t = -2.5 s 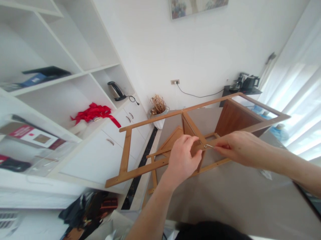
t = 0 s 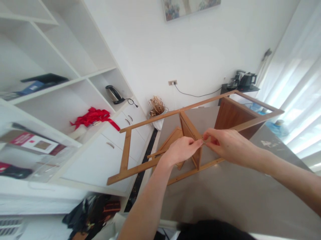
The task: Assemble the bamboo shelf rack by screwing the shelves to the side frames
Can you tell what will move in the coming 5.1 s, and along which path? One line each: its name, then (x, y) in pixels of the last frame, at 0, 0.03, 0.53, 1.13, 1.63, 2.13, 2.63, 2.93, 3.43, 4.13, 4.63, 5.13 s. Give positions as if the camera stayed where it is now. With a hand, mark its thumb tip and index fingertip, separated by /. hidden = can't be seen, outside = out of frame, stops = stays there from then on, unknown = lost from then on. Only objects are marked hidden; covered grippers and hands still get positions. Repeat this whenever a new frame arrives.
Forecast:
small metal hex key: (203, 141) (203, 141) (204, 150) (199, 135) (206, 141) (200, 152) (192, 150) (200, 137) (205, 140) (207, 152) (191, 138) (201, 135)
left hand: (204, 140)/(193, 153) (204, 141)/(193, 154) (196, 139)/(195, 150) (177, 127)/(181, 125) (181, 129)/(182, 124) (178, 127)/(181, 125) (178, 128)/(181, 125) (178, 128)/(180, 125) (179, 129)/(181, 125) (181, 130)/(182, 126) (180, 129)/(181, 126) (189, 136)/(189, 131)
right hand: (208, 142)/(206, 143) (208, 143)/(206, 144) (208, 150)/(208, 157) (197, 135)/(191, 131) (212, 140)/(208, 143) (202, 150)/(207, 160) (194, 148)/(198, 151) (196, 132)/(192, 130) (211, 140)/(208, 142) (209, 145)/(202, 148) (197, 141)/(195, 142) (205, 126)/(202, 127)

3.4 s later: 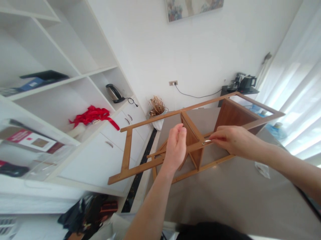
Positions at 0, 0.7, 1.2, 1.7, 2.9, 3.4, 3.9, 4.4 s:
small metal hex key: (208, 141) (209, 153) (193, 139) (203, 135) (202, 136) (204, 142) (206, 146) (212, 150)
left hand: (183, 129)/(184, 126) (184, 130)/(185, 126) (183, 130)/(184, 127) (192, 136)/(191, 132) (203, 150)/(198, 151) (203, 150)/(200, 149) (204, 150)/(199, 151) (206, 153)/(200, 145)
right hand: (214, 141)/(210, 143) (212, 146)/(205, 148) (200, 141)/(197, 142) (208, 127)/(204, 128) (200, 136)/(208, 140) (208, 143)/(203, 145) (207, 142)/(215, 149) (208, 135)/(217, 145)

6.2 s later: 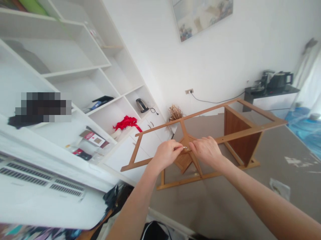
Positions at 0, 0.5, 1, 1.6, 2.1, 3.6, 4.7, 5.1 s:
bamboo shelf rack: (201, 139) (198, 138) (196, 142) (197, 141) (196, 142) stops
small metal hex key: (184, 148) (184, 145) (188, 141) (193, 149) (191, 149) (190, 139) (184, 147) (184, 141)
left hand: (182, 148)/(183, 153) (187, 146)/(188, 142) (188, 146)/(191, 144) (194, 150)/(194, 150) (195, 150)/(192, 151) (188, 147)/(194, 142) (182, 149)/(185, 149) (183, 146)/(189, 142)
right hand: (191, 143)/(196, 150) (191, 143)/(195, 150) (200, 138)/(193, 137) (199, 140)/(195, 142) (199, 141)/(195, 143) (199, 141)/(196, 146) stops

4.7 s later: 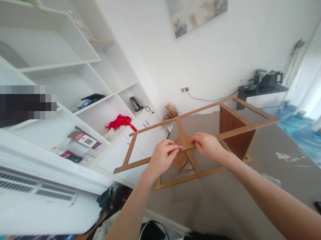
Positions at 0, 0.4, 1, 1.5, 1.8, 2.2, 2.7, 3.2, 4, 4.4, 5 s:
bamboo shelf rack: (192, 143) (192, 143) (192, 144) (185, 146) (187, 147) (184, 148) (182, 148) (180, 150) stops
small metal hex key: (180, 147) (180, 141) (182, 148) (178, 146) (178, 147) (180, 150) (181, 154) (174, 158) (178, 149) (176, 152) (168, 151)
left hand: (177, 149)/(181, 149) (179, 146)/(185, 142) (181, 153)/(181, 136) (182, 154)/(172, 133) (181, 154)/(172, 133) (181, 155)/(172, 133) (178, 157)/(174, 151) (176, 155)/(171, 150) (174, 157)/(166, 158) (173, 157)/(166, 158) (168, 157)/(166, 158)
right hand: (197, 141)/(192, 145) (196, 143)/(192, 145) (191, 139)/(182, 140) (182, 149)/(177, 149) (181, 150)/(180, 152) (180, 148)/(186, 152) (179, 149)/(182, 154) (176, 155)/(179, 157) (179, 145)/(184, 150) (176, 154)/(186, 161) (179, 150)/(177, 157)

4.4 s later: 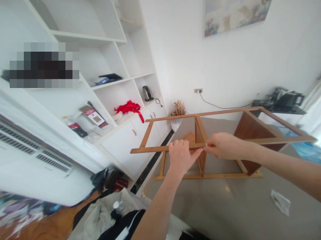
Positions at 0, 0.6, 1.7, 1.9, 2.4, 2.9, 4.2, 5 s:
small metal hex key: (207, 145) (196, 142) (206, 143) (208, 143) (211, 140) (208, 144) (213, 140) (212, 150)
left hand: (199, 149)/(188, 149) (192, 149)/(188, 149) (191, 150)/(188, 149) (191, 150)/(188, 149) (191, 149)/(188, 149) (192, 148)/(189, 149) (200, 146)/(196, 145) (229, 162)/(220, 165)
right hand: (206, 146)/(217, 155) (209, 144)/(205, 149) unknown

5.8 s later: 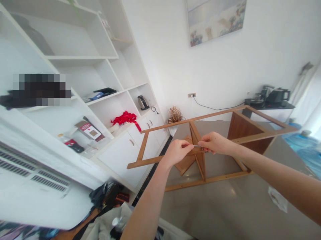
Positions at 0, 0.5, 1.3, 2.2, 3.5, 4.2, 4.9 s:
small metal hex key: (197, 146) (201, 140) (204, 154) (201, 144) (199, 147) (193, 144) (202, 149)
left hand: (193, 146)/(193, 151) (201, 142)/(200, 148) (206, 158)/(202, 160) (197, 140)/(201, 139) (194, 141)/(196, 146) (180, 132)/(183, 134) (184, 136)/(186, 136)
right hand: (198, 144)/(204, 150) (204, 144)/(202, 147) (201, 149)/(203, 154) (203, 144)/(197, 146) (207, 148)/(199, 154) (201, 145)/(196, 145) (203, 147)/(204, 152)

